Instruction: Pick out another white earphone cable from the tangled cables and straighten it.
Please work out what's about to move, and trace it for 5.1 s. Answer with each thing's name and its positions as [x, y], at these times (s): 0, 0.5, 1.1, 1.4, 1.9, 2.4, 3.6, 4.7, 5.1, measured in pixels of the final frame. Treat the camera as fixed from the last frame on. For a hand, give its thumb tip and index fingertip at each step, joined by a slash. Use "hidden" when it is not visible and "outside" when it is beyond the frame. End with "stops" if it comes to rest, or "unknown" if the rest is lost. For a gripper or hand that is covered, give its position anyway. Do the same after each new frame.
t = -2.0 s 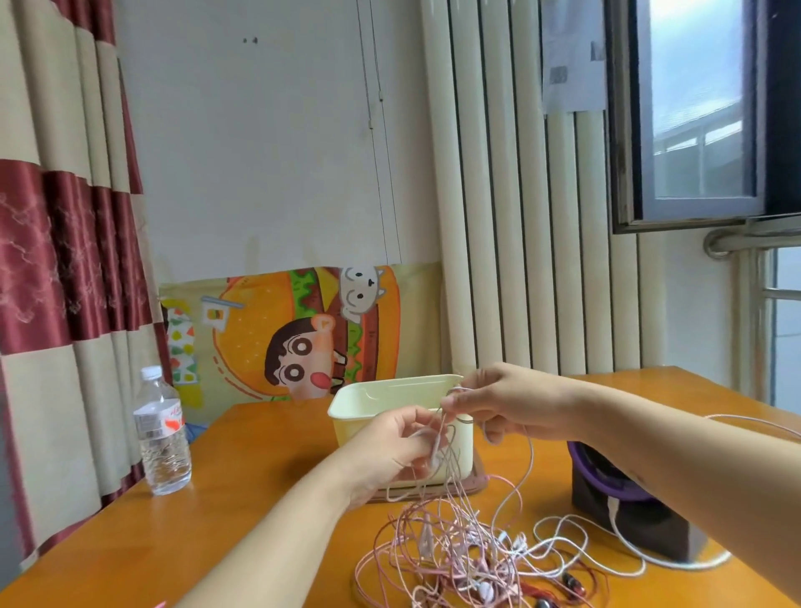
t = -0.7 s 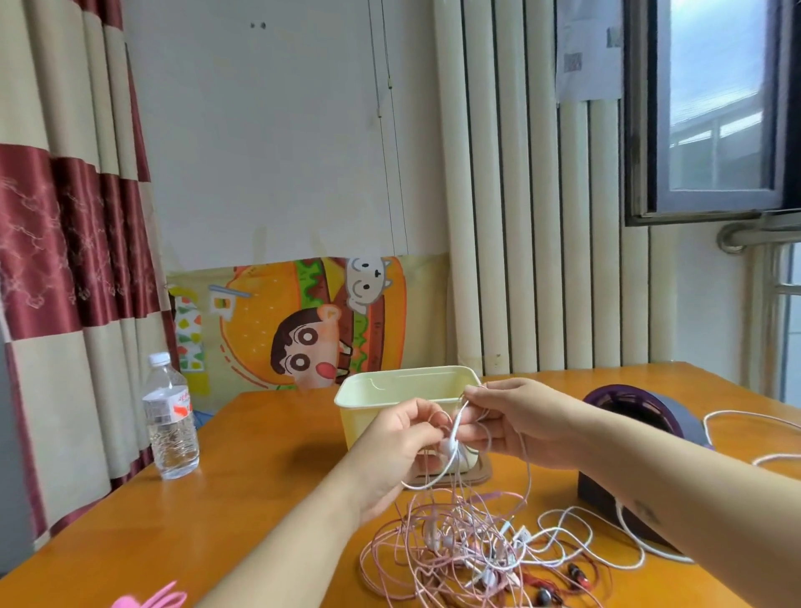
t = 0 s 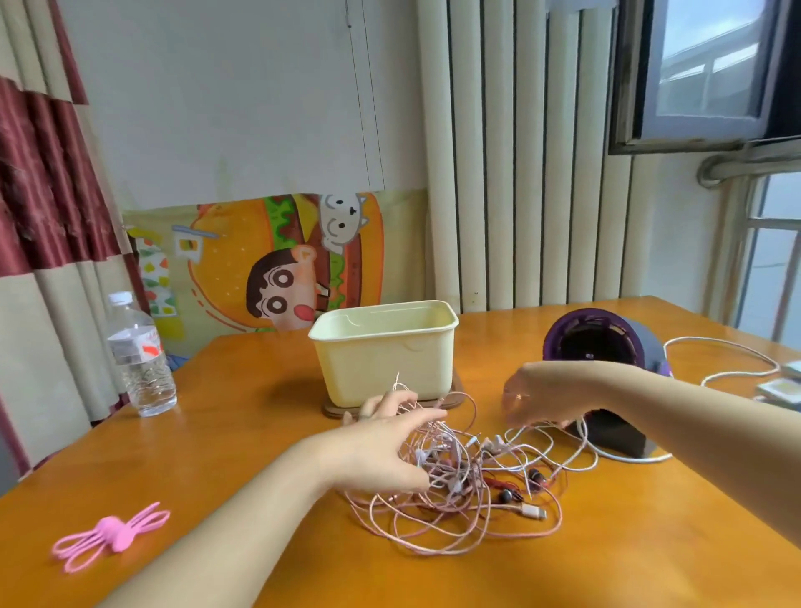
white earphone cable: [551, 441] [607, 476] [527, 314] [496, 263] [431, 259] [332, 268] [254, 386] [266, 315] [248, 348]
tangle of pink and white cables: [448, 479] [442, 470] [499, 454] [469, 454] stops
left hand: [427, 478]/[450, 406] [415, 482]/[431, 438] [516, 427]/[501, 381] [536, 337]/[527, 329] [382, 234]/[405, 243] [279, 194]/[289, 209] [217, 361]/[218, 395] [222, 288]/[236, 303] [209, 286]/[228, 296]
right hand: [499, 418]/[500, 413] [581, 476]/[586, 470] [473, 238]/[463, 250] [417, 193]/[406, 206] [447, 193]/[429, 207] [325, 286]/[325, 301] [275, 308]/[284, 319] [348, 334]/[340, 352] [320, 390]/[315, 379]

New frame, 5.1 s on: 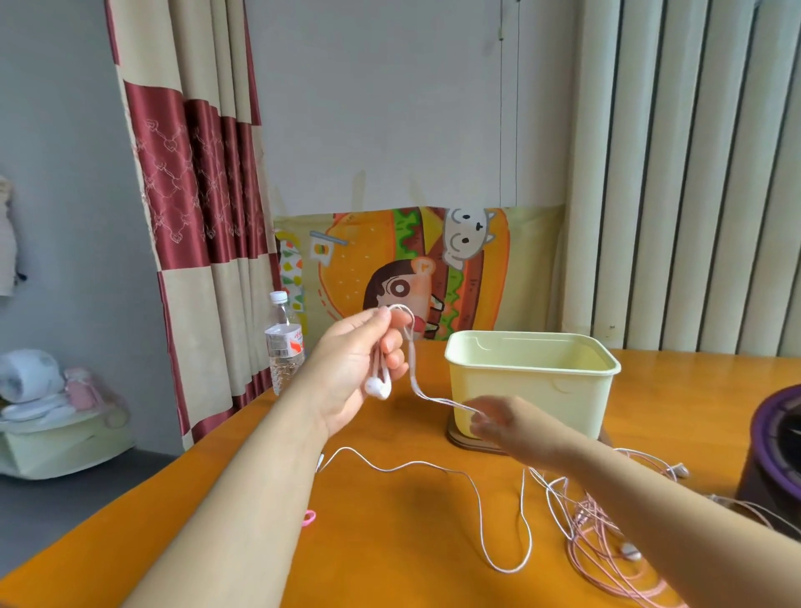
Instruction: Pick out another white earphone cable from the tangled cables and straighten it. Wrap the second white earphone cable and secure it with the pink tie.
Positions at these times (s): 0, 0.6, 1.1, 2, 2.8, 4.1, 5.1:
white earphone cable: [411, 370] [438, 389] [441, 428] [460, 430] [447, 438] [422, 418] [452, 435]
left hand: [394, 307]/[414, 320] [433, 340]/[451, 346] [442, 388]/[464, 399] [465, 394]/[486, 408] [448, 407]/[470, 422] [418, 388]/[442, 398] [457, 406]/[474, 425]
right hand: [469, 422]/[459, 407] [471, 373]/[464, 398] [446, 400]/[458, 427] [464, 351]/[464, 375] [452, 390]/[461, 415] [428, 440]/[438, 461] [453, 383]/[463, 406]

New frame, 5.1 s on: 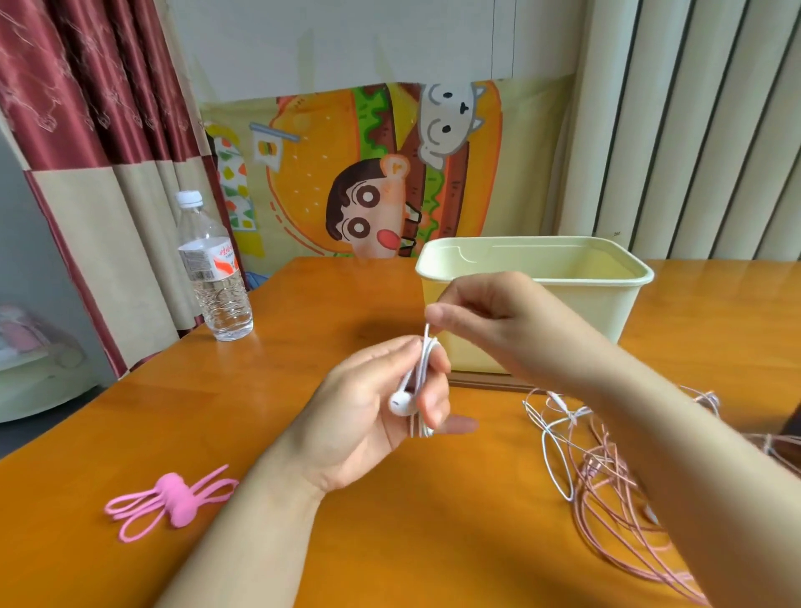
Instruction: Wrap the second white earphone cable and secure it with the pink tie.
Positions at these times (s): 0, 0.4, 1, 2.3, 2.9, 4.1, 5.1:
white earphone cable: [419, 382] [377, 351] [408, 379] [436, 367] [408, 371] [342, 375] [420, 393]
bunch of pink cable ties: [175, 499] [175, 499] [175, 499] [175, 499] [175, 499] [375, 416] [427, 424]
left hand: [427, 338]/[453, 367] [366, 311]/[404, 324] [415, 351]/[433, 393] [442, 369]/[447, 362] [404, 363]/[405, 369] [350, 373]/[369, 401] [423, 399]/[416, 420]
right hand: [422, 305]/[436, 339] [388, 394]/[415, 422] [404, 377]/[408, 347] [427, 349]/[433, 356] [387, 356]/[394, 357] [384, 422]/[375, 409] [422, 433]/[426, 429]

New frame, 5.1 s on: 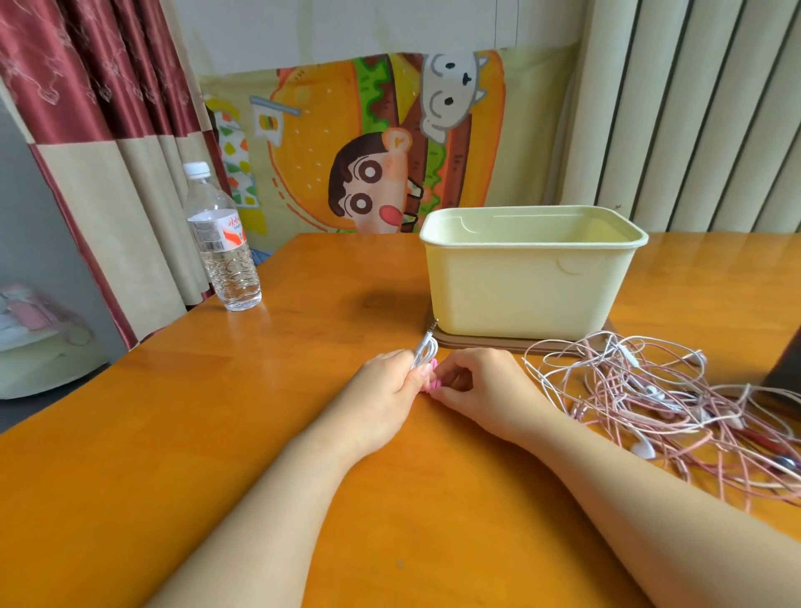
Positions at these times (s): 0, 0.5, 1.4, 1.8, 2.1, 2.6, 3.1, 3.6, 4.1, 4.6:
white earphone cable: [424, 351] [419, 348] [424, 348] [421, 343] [417, 345] [413, 345] [391, 347] [391, 348] [480, 298] [478, 368]
pink cable tie: hidden [446, 382] [449, 344] [443, 344] [441, 345] [441, 345] [432, 324] [436, 304] [501, 344] [500, 379]
left hand: [428, 355]/[421, 376] [424, 355]/[422, 381] [437, 340]/[449, 372] [436, 337]/[449, 367] [438, 331]/[459, 362] [431, 327]/[448, 358] [400, 317]/[412, 332] [403, 323]/[416, 340] [485, 317]/[498, 348] [487, 339]/[518, 366]
right hand: [427, 388]/[430, 385] [447, 387]/[441, 384] [449, 361]/[441, 350] [441, 360]/[436, 344] [436, 365]/[434, 341] [435, 363]/[432, 344] [447, 349]/[447, 340] [467, 290]/[465, 285] [481, 299]/[457, 293] [472, 329]/[460, 331]

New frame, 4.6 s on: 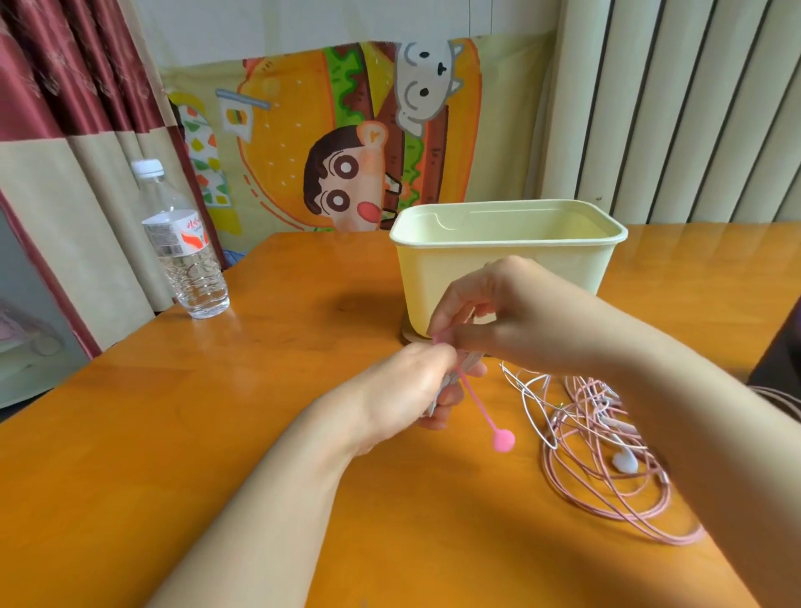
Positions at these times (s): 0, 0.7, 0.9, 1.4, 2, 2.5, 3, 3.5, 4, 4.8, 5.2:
white earphone cable: [451, 379] [433, 343] [429, 329] [419, 335] [426, 307] [456, 350] [454, 335] [397, 310] [407, 329] [446, 310] [449, 336]
pink cable tie: [473, 391] [442, 331] [451, 341] [444, 338] [425, 317] [458, 327] [435, 315] [397, 307] [425, 316] [451, 290] [462, 329]
left hand: [459, 347]/[493, 375] [447, 314]/[449, 355] [440, 302]/[453, 327] [439, 299]/[437, 314] [419, 296]/[427, 298] [460, 326]/[456, 343] [443, 314]/[448, 332] [396, 284]/[414, 285] [429, 314]/[459, 293] [451, 289]/[464, 282] [451, 304]/[464, 292]
right hand: [442, 337]/[428, 341] [440, 325]/[440, 315] [442, 318]/[444, 310] [438, 313]/[452, 308] [436, 357]/[426, 349] [454, 314]/[461, 315] [452, 312]/[441, 310] [417, 325]/[409, 325] [422, 313]/[423, 309] [442, 290]/[437, 283] [446, 292]/[438, 274]

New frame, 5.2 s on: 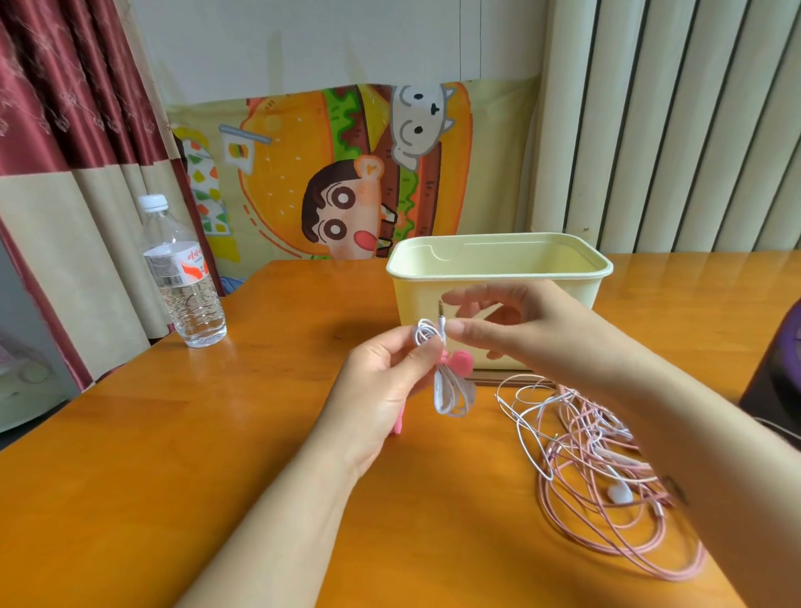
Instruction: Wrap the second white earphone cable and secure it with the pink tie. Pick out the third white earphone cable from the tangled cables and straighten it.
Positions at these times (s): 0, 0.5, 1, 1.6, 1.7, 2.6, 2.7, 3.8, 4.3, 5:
white earphone cable: [444, 370] [436, 385] [431, 369] [430, 370] [428, 366] [475, 231] [473, 246] hidden hidden hidden
tangle of pink and white cables: [598, 464] [598, 464] [598, 464] [598, 464] [598, 464] [598, 464] [598, 464] [598, 464] outside outside
pink cable tie: [457, 362] [458, 383] [450, 370] [430, 385] [426, 380] [479, 236] [479, 251] hidden hidden hidden
white earphone cable: hidden hidden hidden hidden hidden hidden hidden [570, 386] [641, 259] outside
left hand: [446, 339]/[458, 326] [459, 361]/[455, 358] [450, 343]/[455, 341] [445, 357]/[447, 363] [441, 353]/[449, 360] [452, 398]/[456, 385] [452, 417]/[454, 401] [508, 441]/[521, 430] [561, 245]/[563, 209] outside
right hand: [440, 328]/[433, 309] [437, 333]/[437, 341] [441, 317]/[443, 320] [444, 371]/[440, 333] [447, 369]/[441, 327] [500, 219]/[499, 215] [489, 230]/[487, 231] [584, 377]/[600, 388] [659, 135]/[673, 170] outside/[790, 2]

